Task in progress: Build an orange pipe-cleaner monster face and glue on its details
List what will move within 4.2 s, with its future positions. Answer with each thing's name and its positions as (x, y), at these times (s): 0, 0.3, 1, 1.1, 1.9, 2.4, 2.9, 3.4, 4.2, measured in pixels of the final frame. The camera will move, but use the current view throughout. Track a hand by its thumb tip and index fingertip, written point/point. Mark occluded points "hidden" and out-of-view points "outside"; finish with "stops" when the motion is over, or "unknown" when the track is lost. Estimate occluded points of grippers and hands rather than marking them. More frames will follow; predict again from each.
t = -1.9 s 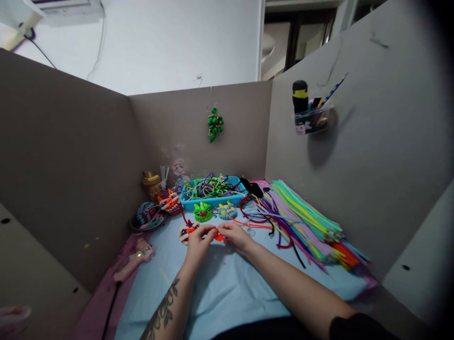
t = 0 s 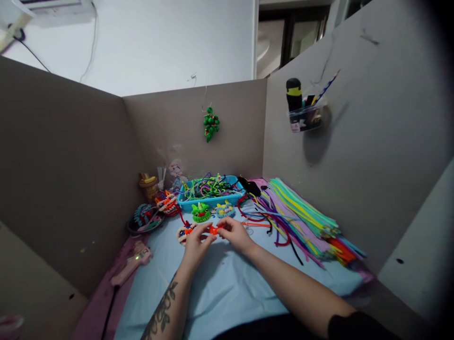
left hand: (214, 234)/(213, 225) (214, 235)/(214, 228) (214, 233)/(210, 226) (215, 234)/(211, 227) (212, 233)/(210, 222) (214, 238)/(212, 238) (213, 241)/(212, 242) (213, 241)/(213, 242) (213, 237)/(212, 236)
right hand: (218, 231)/(218, 227) (220, 228)/(217, 226) (217, 232)/(217, 234) (217, 232)/(217, 234) (216, 233)/(217, 234) (218, 234)/(218, 235) (218, 236)/(216, 233) (217, 239)/(215, 240) (216, 235)/(216, 237)

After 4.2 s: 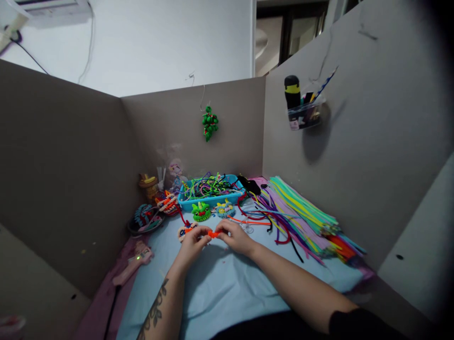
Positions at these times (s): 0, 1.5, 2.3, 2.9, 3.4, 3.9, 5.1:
left hand: (213, 236)/(212, 235) (214, 237)/(213, 231) (214, 232)/(211, 231) (216, 232)/(213, 232) (216, 236)/(215, 233) (216, 234)/(216, 229) (216, 234)/(216, 227)
right hand: (216, 235)/(216, 236) (216, 235)/(215, 236) (216, 230)/(214, 232) (216, 231)/(213, 228) (217, 232)/(214, 233) stops

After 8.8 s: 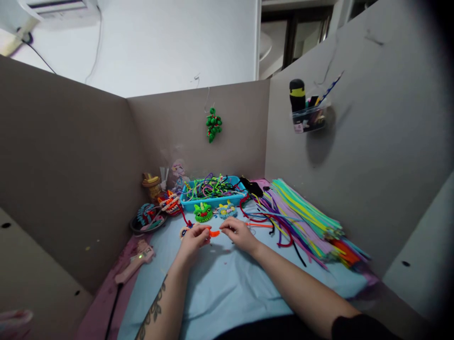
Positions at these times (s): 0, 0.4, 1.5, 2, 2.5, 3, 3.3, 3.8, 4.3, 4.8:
right hand: (222, 230)/(220, 231) (221, 232)/(217, 232) (221, 232)/(218, 235) (222, 230)/(220, 233) (222, 233)/(220, 237) (222, 237)/(222, 242) (223, 229)/(219, 229) (223, 228)/(221, 230) (223, 230)/(220, 232) (221, 232)/(218, 235)

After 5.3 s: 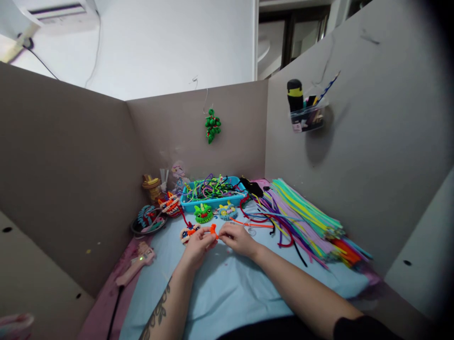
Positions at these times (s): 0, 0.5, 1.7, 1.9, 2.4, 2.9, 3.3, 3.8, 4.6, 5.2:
small twisted orange pipe-cleaner piece: (214, 230) (214, 230) (215, 232) (216, 231) (214, 230) (217, 236) (219, 237) (217, 234) (219, 236) (220, 238)
left hand: (217, 235)/(214, 231) (219, 236)/(217, 236) (219, 238)/(218, 234) (220, 238)/(218, 236) (219, 237)/(216, 237) (222, 242)/(219, 238) (222, 244)/(221, 240) (222, 241)/(218, 237) (222, 242)/(219, 238) (221, 243)/(220, 239)
right hand: (221, 237)/(218, 240) (221, 238)/(218, 242) (219, 237)/(220, 239) (219, 237)/(221, 240) (221, 235)/(220, 238) (222, 231)/(220, 232) (222, 232)/(221, 235) (224, 227)/(219, 224) (221, 238)/(225, 233) (222, 239)/(225, 234)

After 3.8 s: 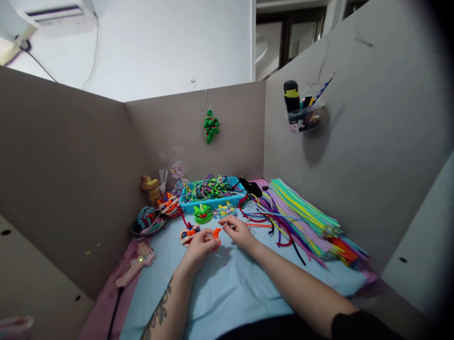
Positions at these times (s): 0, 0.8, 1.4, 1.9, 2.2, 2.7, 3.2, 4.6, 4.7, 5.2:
left hand: (221, 241)/(217, 237) (221, 242)/(218, 239) (221, 243)/(220, 239) (221, 245)/(221, 241) (220, 242)/(219, 238) (219, 240)/(218, 238) (219, 239)/(218, 241) (217, 236)/(212, 228) (217, 236)/(212, 229) (215, 233)/(212, 230)
right hand: (223, 227)/(219, 224) (220, 238)/(224, 233) (221, 239)/(224, 234) (222, 243)/(222, 236) (222, 243)/(225, 235) (222, 245)/(222, 236) (223, 250)/(222, 237) (219, 234)/(216, 227) (218, 236)/(217, 230) (222, 230)/(220, 227)

